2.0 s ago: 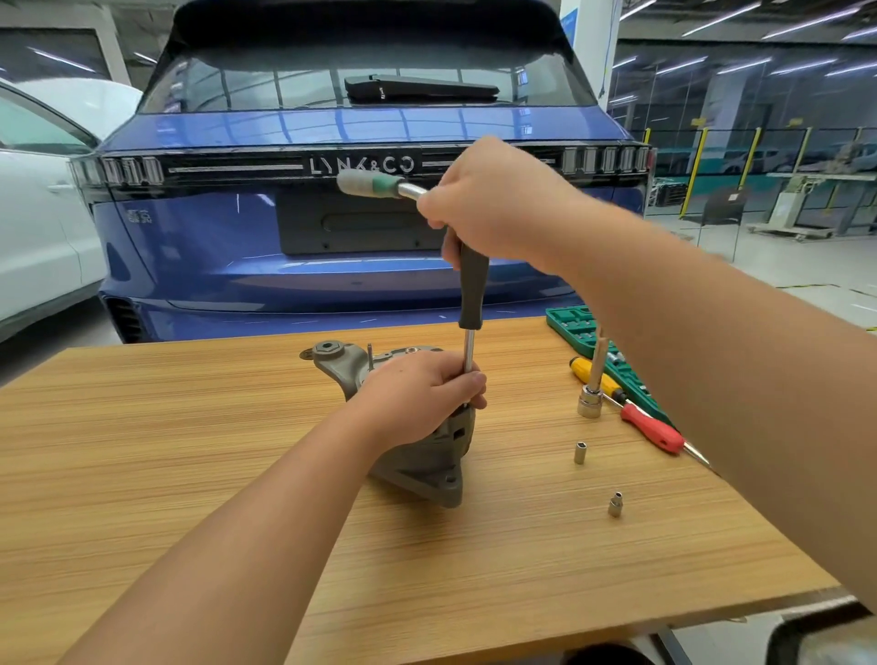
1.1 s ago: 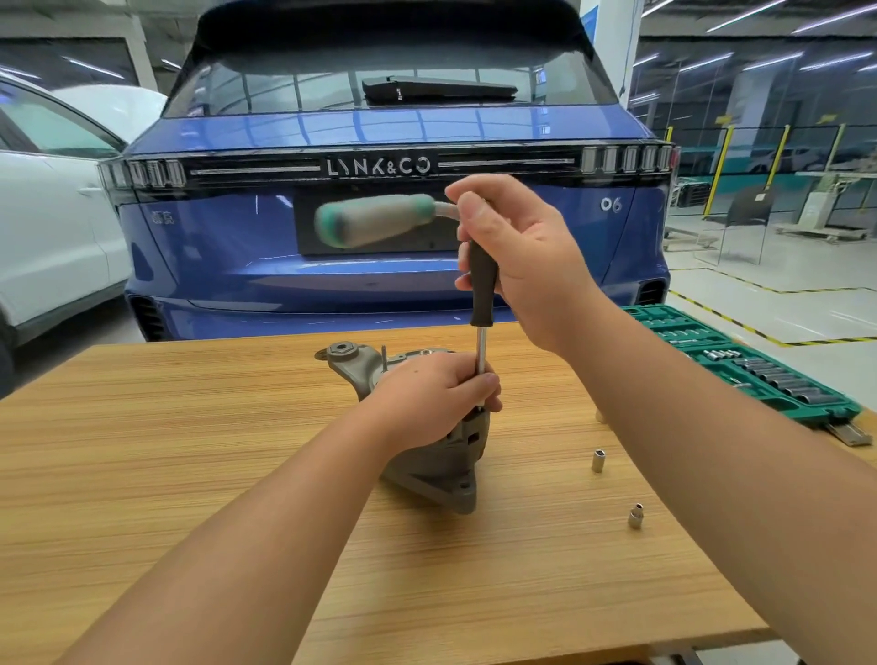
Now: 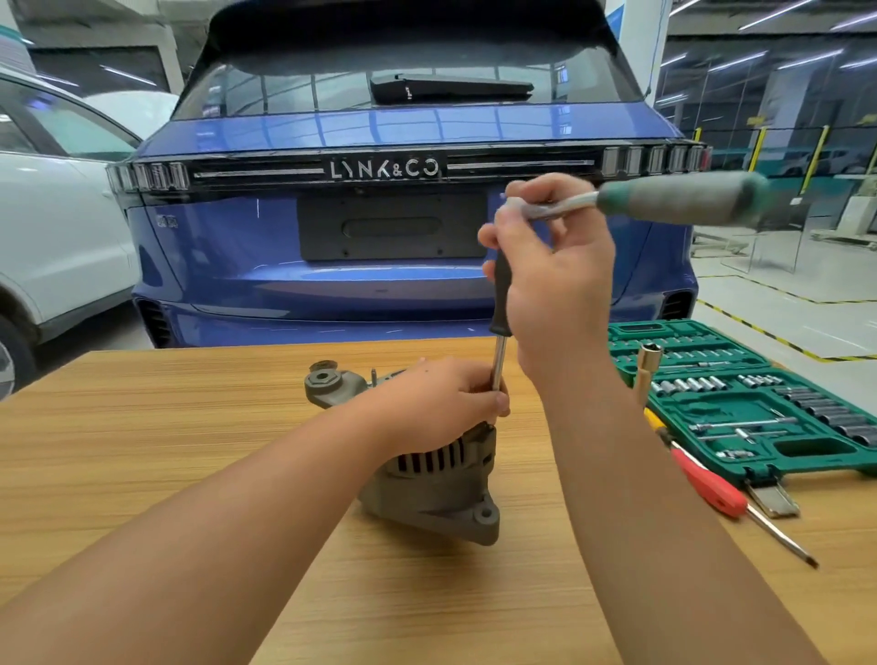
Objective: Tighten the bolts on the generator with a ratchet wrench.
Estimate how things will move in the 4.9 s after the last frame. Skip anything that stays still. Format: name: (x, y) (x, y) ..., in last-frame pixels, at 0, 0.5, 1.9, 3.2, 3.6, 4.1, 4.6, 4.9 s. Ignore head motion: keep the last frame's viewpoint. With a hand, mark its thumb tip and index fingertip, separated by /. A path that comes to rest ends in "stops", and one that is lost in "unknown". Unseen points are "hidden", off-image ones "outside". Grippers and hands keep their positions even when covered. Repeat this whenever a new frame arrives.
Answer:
green-handled ratchet wrench with black extension driver: (529, 210) (503, 237) (510, 214) (505, 217) (508, 217) (530, 227) (514, 215) (503, 217)
left hand: (509, 389)/(511, 406) (514, 387)/(516, 413) (514, 391)/(524, 416) (514, 396)/(522, 418) (511, 390)/(518, 417) (516, 395)/(524, 421) (514, 388)/(520, 413) (513, 380)/(515, 417)
right hand: (505, 218)/(517, 206) (506, 199)/(491, 187) (526, 197)/(477, 206) (519, 206)/(483, 209) (500, 237)/(479, 197) (507, 194)/(511, 199) (480, 229)/(481, 205) (518, 206)/(474, 197)

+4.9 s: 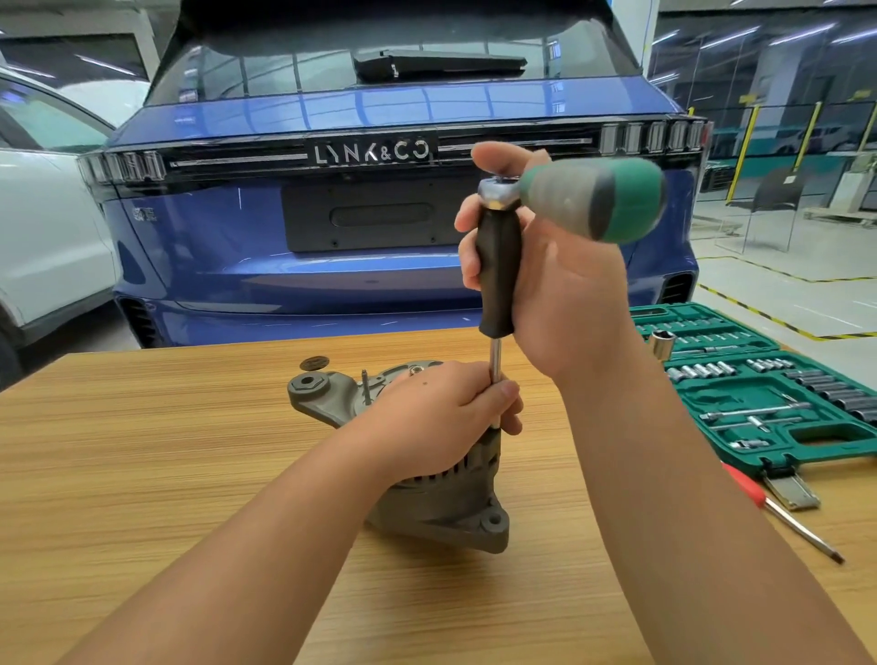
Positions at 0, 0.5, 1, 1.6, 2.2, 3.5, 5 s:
green-handled ratchet wrench with black extension driver: (502, 195) (522, 194) (512, 198) (516, 195) (511, 201) (507, 200) (518, 199)
right hand: (519, 180)/(468, 171) (524, 182)/(510, 181) (545, 189)/(472, 168) (503, 208)/(503, 186) (573, 166)/(470, 160) (520, 217)/(468, 179) (477, 217)/(478, 176)

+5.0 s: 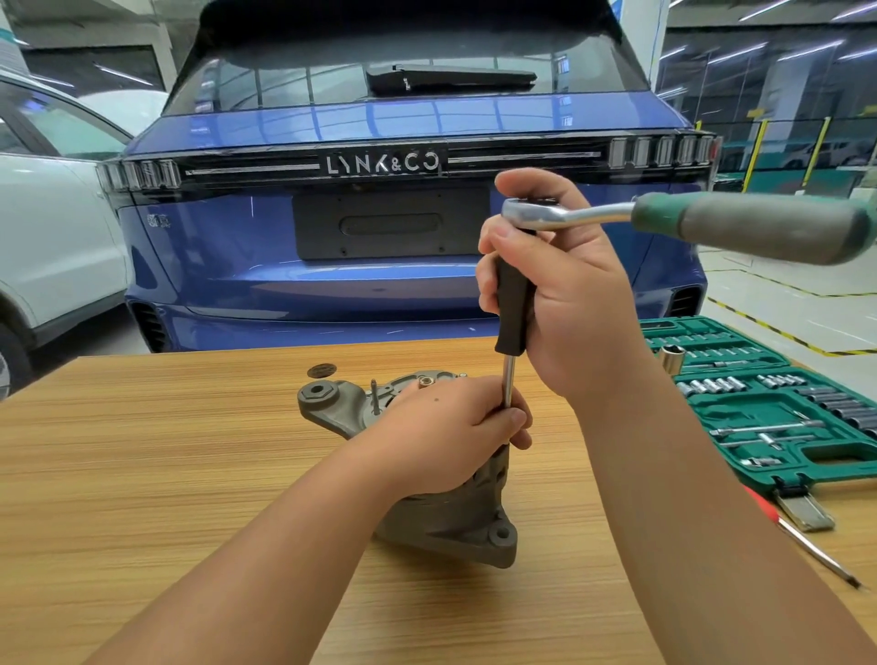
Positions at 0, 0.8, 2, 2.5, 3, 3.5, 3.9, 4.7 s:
right hand: (490, 231)/(491, 191) (531, 178)/(500, 213) (454, 220)/(495, 198) (531, 174)/(508, 195) (550, 168)/(521, 212) (501, 197)/(490, 211) (562, 220)/(490, 170) (477, 234)/(482, 167)

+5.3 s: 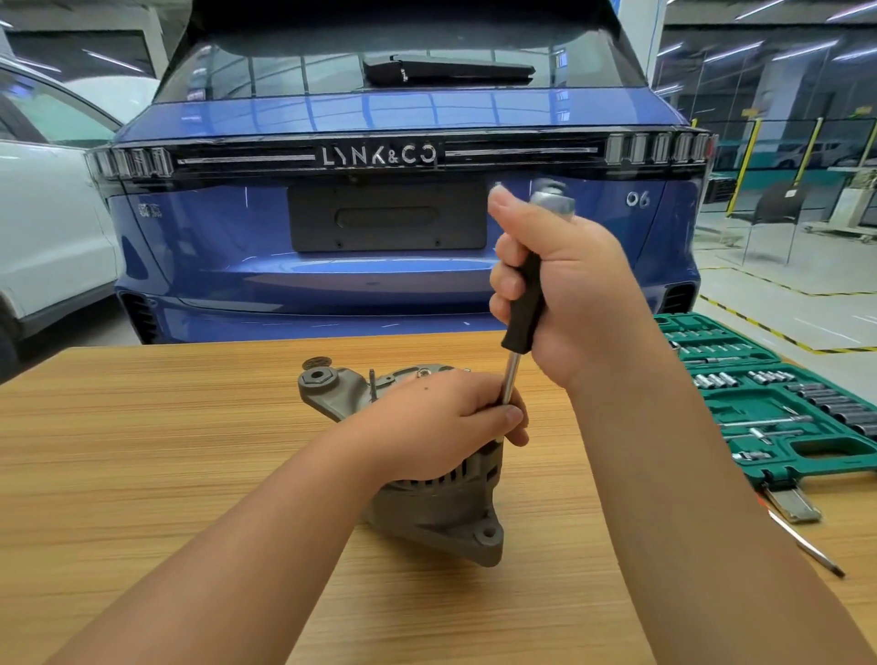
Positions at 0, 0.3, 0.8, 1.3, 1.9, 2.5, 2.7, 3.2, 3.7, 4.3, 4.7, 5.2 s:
green-handled ratchet wrench with black extension driver: (550, 206) (517, 208) (513, 224) (524, 207) (549, 205) (524, 212) (566, 206) (519, 209) (556, 207) (523, 207) (546, 205) (527, 205)
left hand: (520, 402)/(530, 428) (515, 402)/(534, 422) (519, 401)/(533, 419) (521, 393)/(532, 413) (524, 392)/(529, 418) (521, 394)/(525, 421) (526, 395)/(531, 422) (499, 328)/(528, 390) (513, 328)/(539, 369) (520, 379)/(532, 401) (527, 391)/(534, 418) (526, 388)/(531, 413)
right hand: (492, 206)/(498, 224) (485, 235)/(482, 161) (513, 187)/(485, 197) (490, 222)/(501, 151) (501, 208)/(494, 193) (528, 187)/(494, 175) (509, 199)/(518, 229) (526, 222)/(487, 165) (506, 191)/(506, 225) (515, 229)/(490, 168) (497, 197)/(496, 221) (486, 223)/(496, 163)

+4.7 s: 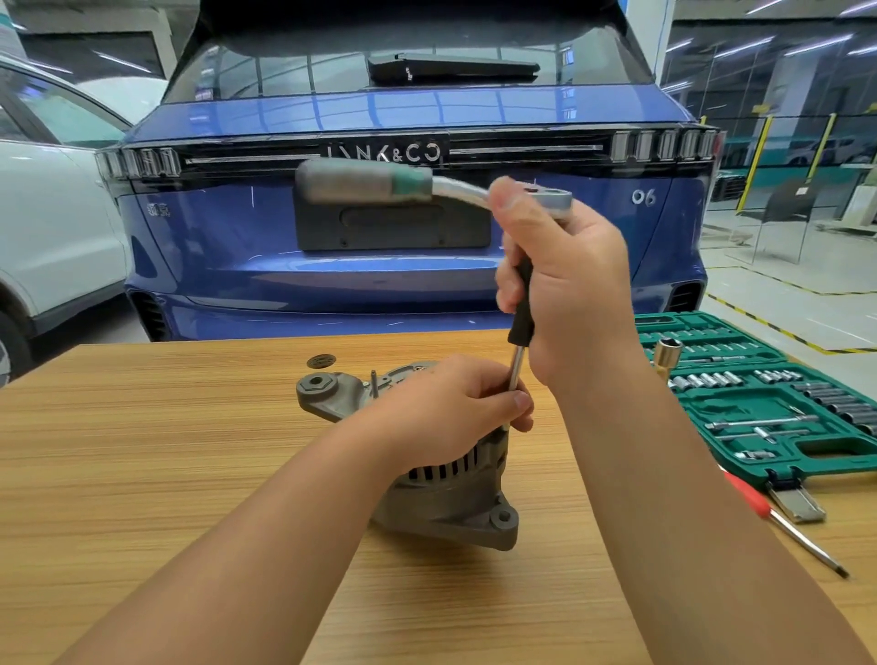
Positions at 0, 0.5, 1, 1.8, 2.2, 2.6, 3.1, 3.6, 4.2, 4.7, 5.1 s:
green-handled ratchet wrench with black extension driver: (545, 203) (527, 203) (549, 205) (515, 209) (550, 203) (524, 210) (546, 202) (527, 211) (533, 205) stops
right hand: (496, 195)/(495, 219) (486, 221)/(496, 162) (500, 193)/(499, 224) (558, 199)/(474, 171) (495, 206)/(496, 211) (523, 217)/(486, 163) (495, 204)/(487, 203) (556, 182)/(478, 175) (483, 223)/(492, 161) (491, 200)/(495, 234) (488, 219)/(499, 159)

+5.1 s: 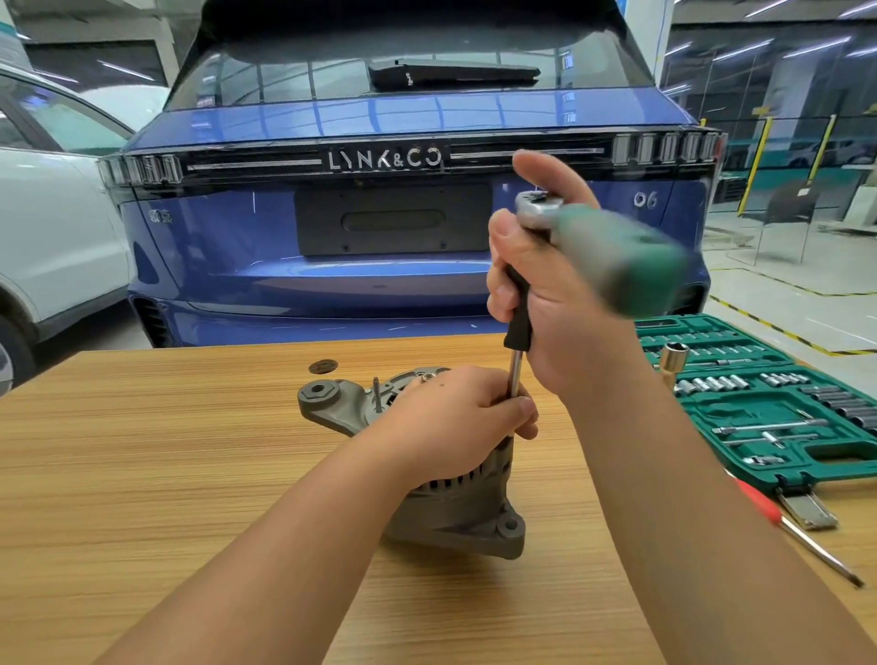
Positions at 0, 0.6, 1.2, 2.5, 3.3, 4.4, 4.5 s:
green-handled ratchet wrench with black extension driver: (540, 211) (562, 206) (524, 217) (572, 208) (578, 208) (570, 208) (556, 207)
right hand: (491, 223)/(503, 163) (505, 204)/(510, 230) (541, 205)/(484, 175) (516, 214)/(506, 185) (522, 200)/(518, 221) (519, 217)/(514, 166) (500, 219)/(512, 159)

